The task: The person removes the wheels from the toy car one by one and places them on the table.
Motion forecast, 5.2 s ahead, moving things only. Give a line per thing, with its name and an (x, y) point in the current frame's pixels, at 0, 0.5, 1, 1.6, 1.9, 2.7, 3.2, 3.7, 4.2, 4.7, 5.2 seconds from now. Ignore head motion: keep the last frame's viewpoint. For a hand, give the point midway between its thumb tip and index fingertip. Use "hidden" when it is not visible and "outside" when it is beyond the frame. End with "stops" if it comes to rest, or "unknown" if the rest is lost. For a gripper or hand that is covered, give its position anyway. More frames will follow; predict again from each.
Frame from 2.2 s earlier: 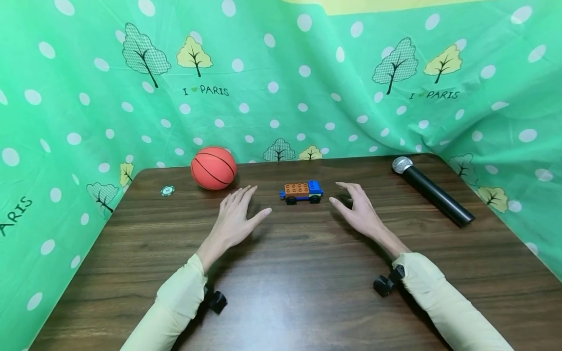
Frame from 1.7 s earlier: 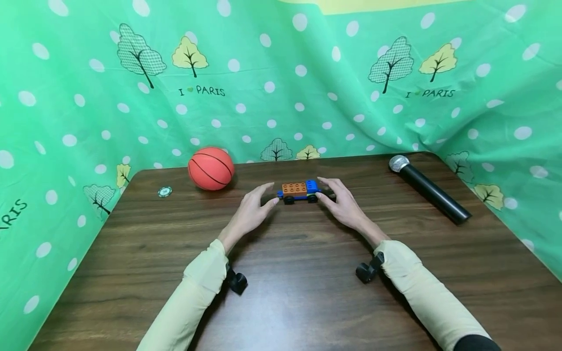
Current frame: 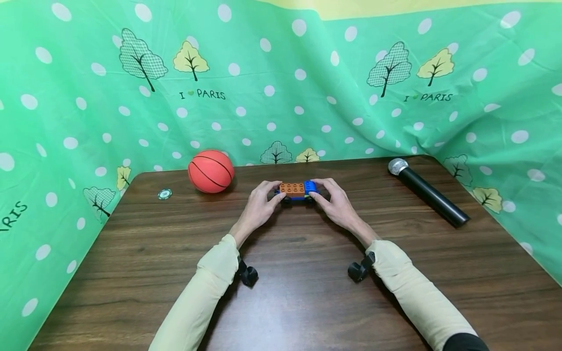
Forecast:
blue and orange toy truck: (297, 190) (296, 190) (293, 197) (287, 210) (286, 209) (290, 214) stops
black toy wheel: (309, 200) (309, 201) (307, 207) (300, 213) (300, 205) hidden hidden hidden hidden hidden hidden
black toy wheel: (285, 201) (284, 202) (279, 213) (276, 228) (282, 226) (301, 227) stops
left hand: (292, 188) (290, 189) (288, 189) (296, 199) (295, 196) (299, 199) stops
right hand: (320, 188) (320, 188) (316, 193) (307, 200) (311, 194) stops

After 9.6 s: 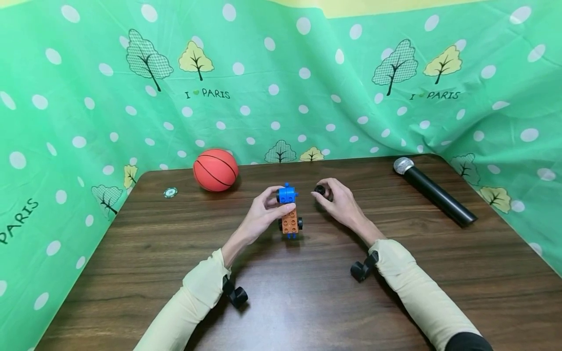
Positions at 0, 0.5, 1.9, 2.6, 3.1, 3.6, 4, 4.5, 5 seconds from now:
blue and orange toy truck: (289, 214) (289, 214) (288, 213) (288, 212) (288, 210) (288, 201) stops
right hand: (324, 190) (327, 190) (328, 191) (305, 214) stops

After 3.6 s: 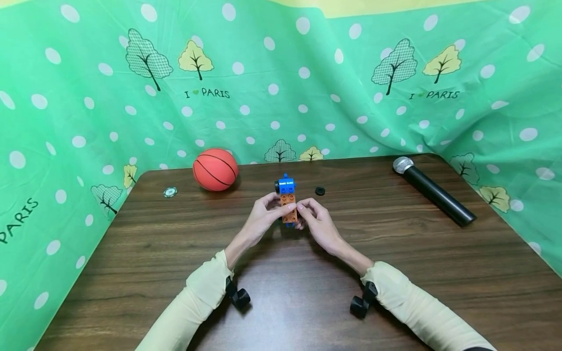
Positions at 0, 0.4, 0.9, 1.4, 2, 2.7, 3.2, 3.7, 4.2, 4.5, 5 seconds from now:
black toy wheel: hidden hidden hidden hidden hidden hidden hidden (302, 209) (312, 206) (320, 200) (330, 193)
right hand: (305, 208) (303, 207) (303, 208) (304, 209) (305, 212) (305, 213) (303, 211) (308, 208) (317, 207) (325, 202) (336, 194)

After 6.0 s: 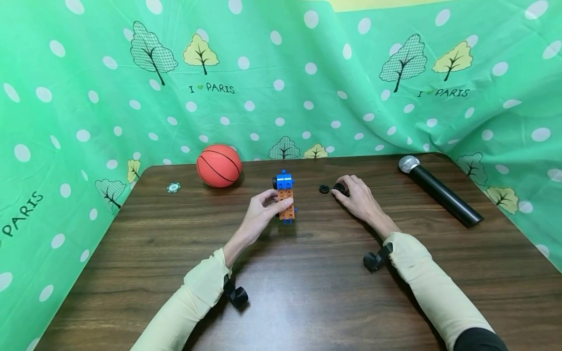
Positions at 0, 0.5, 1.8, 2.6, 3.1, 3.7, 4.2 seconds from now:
blue and orange toy truck: (285, 196) (286, 197) (287, 201) (297, 216) (290, 205) stops
left hand: (297, 200) (297, 200) (299, 204) (310, 219) (297, 202) (296, 195) (297, 195)
right hand: (345, 188) (343, 188) (345, 186) (311, 191) (312, 194) (308, 213) (308, 208)

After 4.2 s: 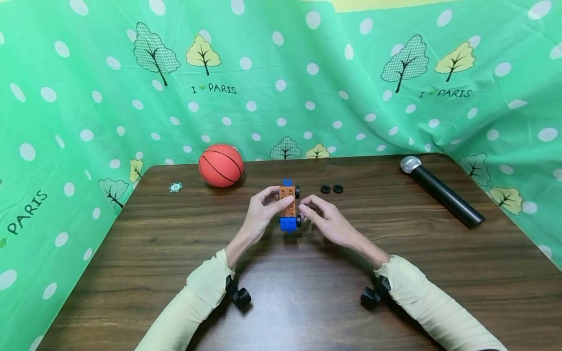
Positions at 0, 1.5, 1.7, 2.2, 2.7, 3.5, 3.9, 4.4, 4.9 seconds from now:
right hand: (309, 208) (307, 196) (308, 196) (307, 194) (311, 196) stops

